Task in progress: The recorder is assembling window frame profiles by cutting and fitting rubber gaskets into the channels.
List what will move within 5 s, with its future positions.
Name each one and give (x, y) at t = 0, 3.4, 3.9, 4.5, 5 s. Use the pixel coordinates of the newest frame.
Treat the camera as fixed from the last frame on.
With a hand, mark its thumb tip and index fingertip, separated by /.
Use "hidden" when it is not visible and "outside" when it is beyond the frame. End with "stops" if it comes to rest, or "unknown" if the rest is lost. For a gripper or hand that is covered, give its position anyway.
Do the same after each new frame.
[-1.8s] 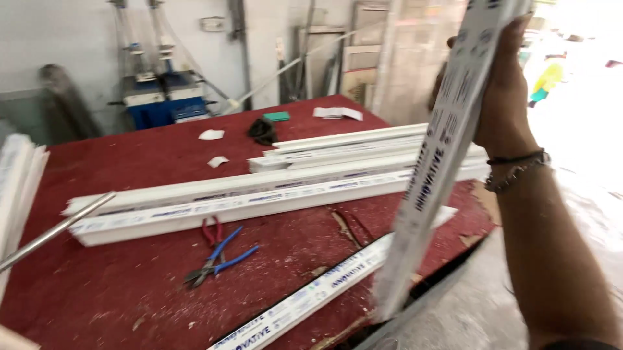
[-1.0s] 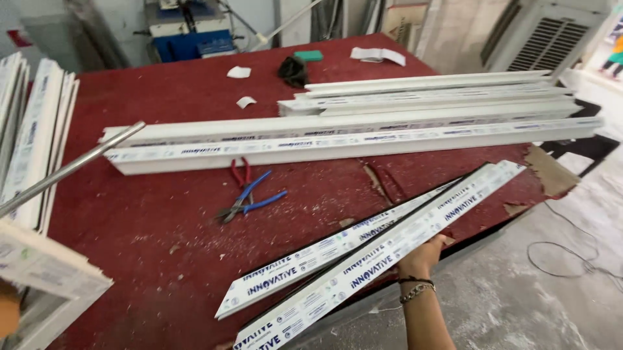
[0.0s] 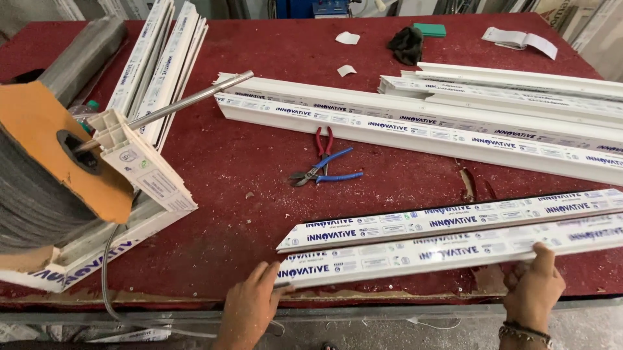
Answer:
white mitred window profile: (453, 251) (303, 228) stops
grey gasket strip: (107, 292) (107, 292) (176, 294) (255, 298) (261, 262)
gasket spool on white stand: (63, 190) (63, 190) (35, 176) (52, 175) (52, 175)

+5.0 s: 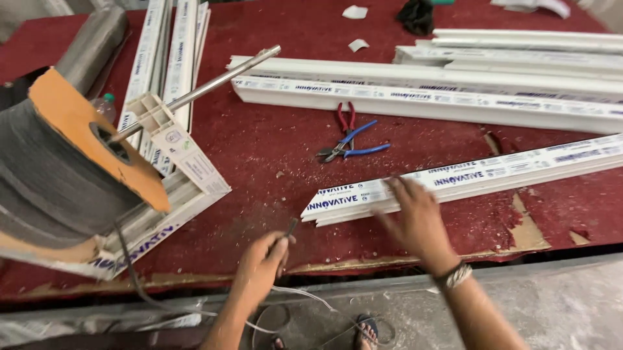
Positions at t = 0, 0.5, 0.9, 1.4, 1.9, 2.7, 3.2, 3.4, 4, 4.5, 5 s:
grey gasket strip: (282, 248) (265, 264) (264, 261) (266, 264) (265, 265) (266, 265) (267, 269) (268, 270) (269, 267) (276, 255) (271, 255)
left hand: (285, 241)/(293, 242) (296, 217)/(294, 217) (293, 218)/(293, 217) (292, 216)/(293, 215) (291, 214)/(292, 215) (295, 217)/(295, 217) (296, 216)/(295, 218) (298, 214)/(298, 216) (303, 224)/(305, 214) (305, 212)/(310, 212) (314, 204)/(315, 216)
right hand: (373, 211)/(388, 182) (370, 207)/(382, 176) (365, 207)/(378, 176) (364, 206)/(376, 175) (364, 206)/(376, 176) (364, 208)/(377, 177) (364, 208)/(377, 177) (364, 208)/(377, 177) (339, 235)/(343, 216) (351, 232)/(353, 213) (381, 226)/(389, 200)

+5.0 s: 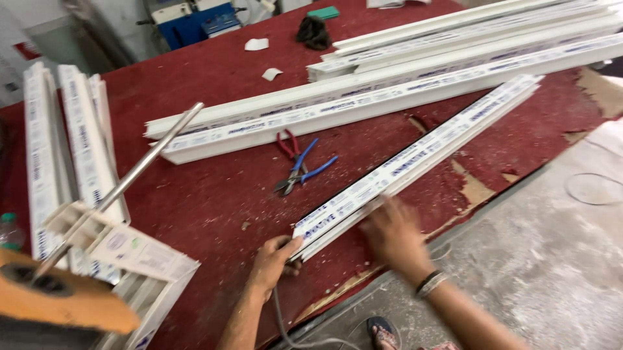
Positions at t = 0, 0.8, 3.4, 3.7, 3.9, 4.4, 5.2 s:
white mitred window profile: (419, 163) (414, 158) (407, 166) (413, 162) (408, 154) (395, 162) (395, 162)
blue-handled cutting pliers: (302, 171) (302, 171) (302, 171) (302, 171) (302, 171) (287, 175) (319, 296)
right hand: (368, 230)/(364, 203) (361, 215)/(368, 201) (445, 152)/(444, 154) (452, 147)/(454, 153) (392, 155)/(400, 168) (300, 175)/(281, 163) (322, 319)/(319, 294)

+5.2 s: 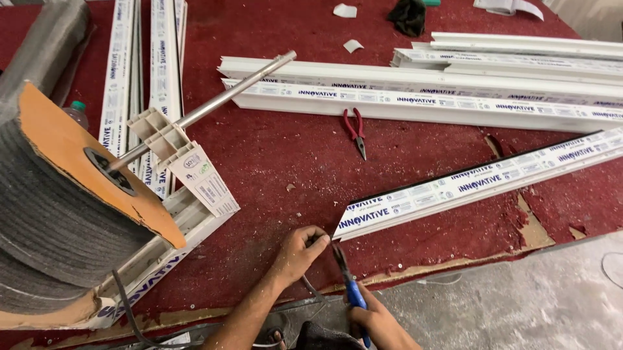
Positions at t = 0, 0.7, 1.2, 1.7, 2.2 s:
right hand: (350, 314)/(348, 287) (347, 304)/(342, 294) (347, 308)/(346, 297) (350, 309)/(351, 301) (351, 305)/(353, 296)

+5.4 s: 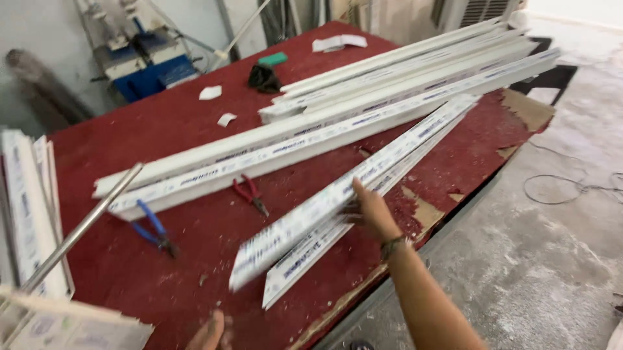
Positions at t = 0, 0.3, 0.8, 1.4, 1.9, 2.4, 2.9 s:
white mitred window profile: (355, 187) (356, 162) stops
white mitred window profile: (336, 231) (362, 201) (370, 208) (375, 206) (375, 207) (370, 214) (370, 214)
grey gasket strip: hidden outside (259, 349) (266, 349) (269, 346) (278, 341) (276, 347)
left hand: (214, 316)/(227, 328) (224, 334)/(240, 334) (271, 336)/(270, 333) (276, 337)/(274, 341) (277, 335)/(275, 338) (284, 344)/(280, 326) outside/(276, 330)
right hand: (356, 184)/(348, 200) (306, 248)/(312, 223) (298, 267)/(314, 257) (299, 265)/(316, 259) (299, 265)/(315, 258) outside/(294, 333) (348, 284)/(344, 266)

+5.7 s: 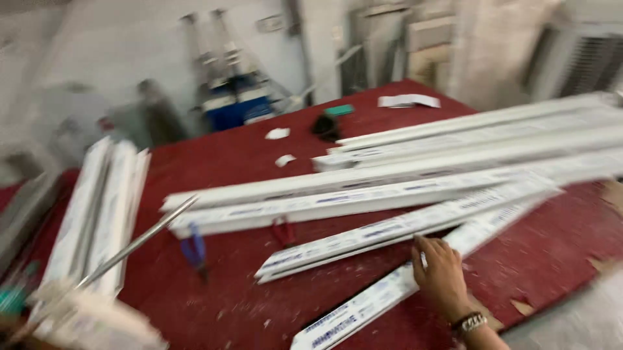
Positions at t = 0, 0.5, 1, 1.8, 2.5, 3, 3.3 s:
white mitred window profile: (419, 272) hidden hidden (397, 320) stops
blue-handled cutting pliers: (196, 253) (196, 253) (202, 297) outside outside stops
right hand: (412, 252)/(415, 238) (219, 263)/(205, 254) (206, 302)/(206, 279) outside outside outside outside

